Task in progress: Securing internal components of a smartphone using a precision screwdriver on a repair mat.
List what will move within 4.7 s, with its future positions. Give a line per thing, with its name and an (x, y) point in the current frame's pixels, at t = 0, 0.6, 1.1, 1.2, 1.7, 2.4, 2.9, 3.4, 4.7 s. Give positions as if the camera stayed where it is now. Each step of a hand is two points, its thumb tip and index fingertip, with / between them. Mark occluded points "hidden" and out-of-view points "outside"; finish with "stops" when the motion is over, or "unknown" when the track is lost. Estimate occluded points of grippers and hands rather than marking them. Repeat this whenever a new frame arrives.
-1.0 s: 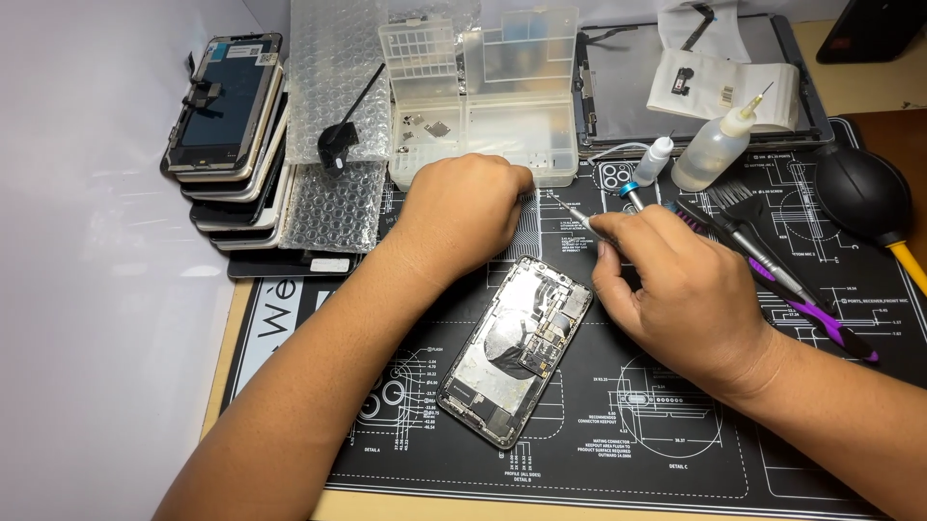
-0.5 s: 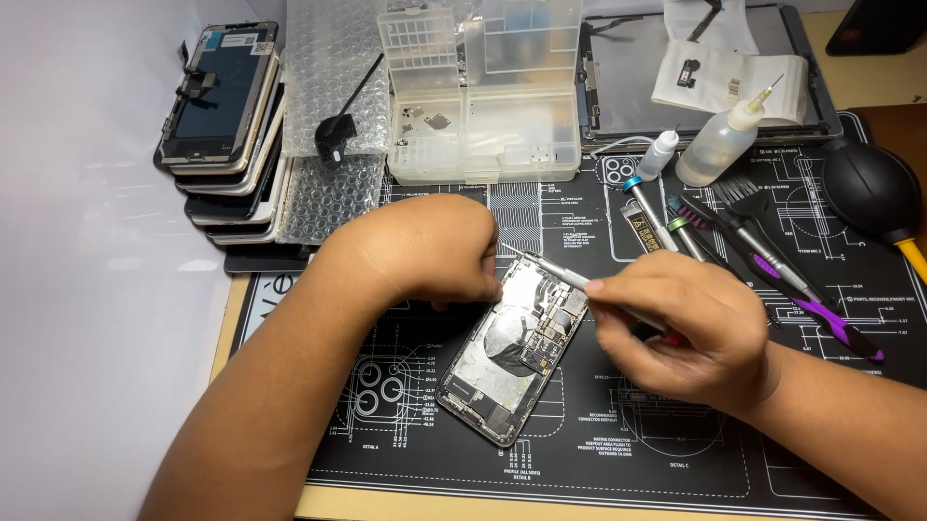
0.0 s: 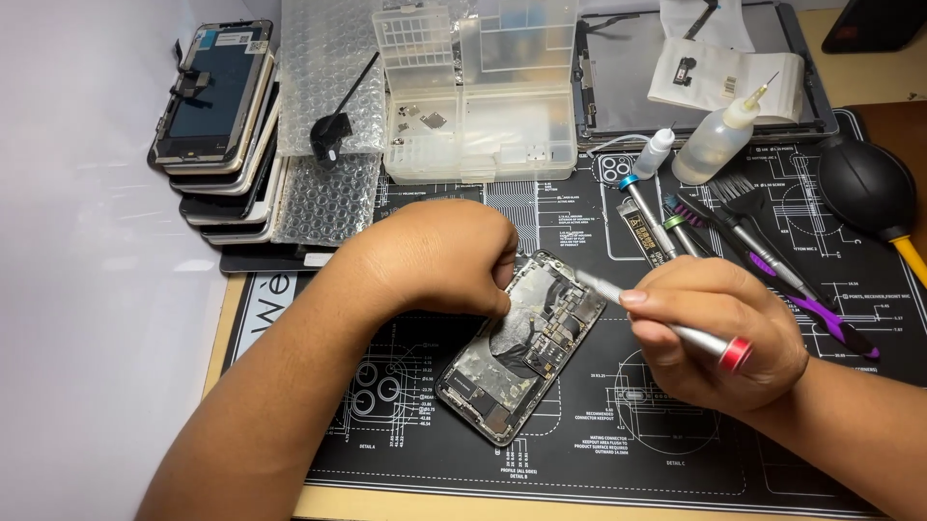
opened smartphone chassis: (521, 347) (554, 379) stops
silver precision screwdriver with red cap: (659, 316) (642, 281) (619, 290) (619, 289) (608, 278) (602, 261) (610, 266) (606, 258) (624, 285)
left hand: (492, 304)/(486, 298) (540, 323)/(552, 324) (540, 333)/(541, 327) (544, 330)/(542, 326) (543, 325)/(540, 326) (549, 323)/(540, 324) (536, 335)/(544, 330) (542, 340)/(559, 326) (539, 336)/(566, 334)
right hand: (650, 327)/(638, 302) (648, 276)/(627, 272) (610, 287)/(597, 301) (609, 285)/(595, 300) (605, 270)/(593, 287) (597, 238)/(585, 268) (603, 250)/(593, 272) (597, 238)/(592, 265) (620, 282)/(612, 286)

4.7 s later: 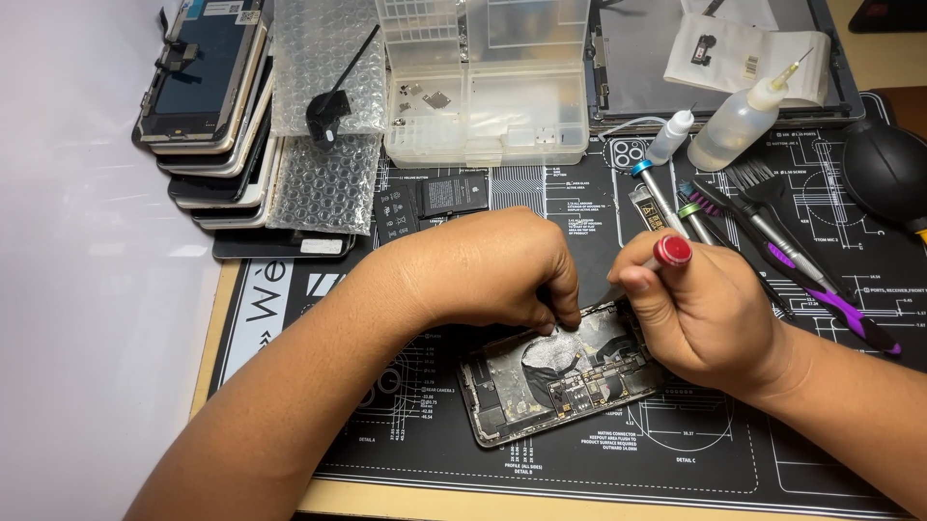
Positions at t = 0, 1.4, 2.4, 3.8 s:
silver precision screwdriver with red cap: (637, 276) (635, 269) (640, 255) (647, 244)
right hand: (633, 274)/(623, 277) (627, 263)/(610, 280) (634, 250)/(626, 261) (645, 232)/(632, 261)

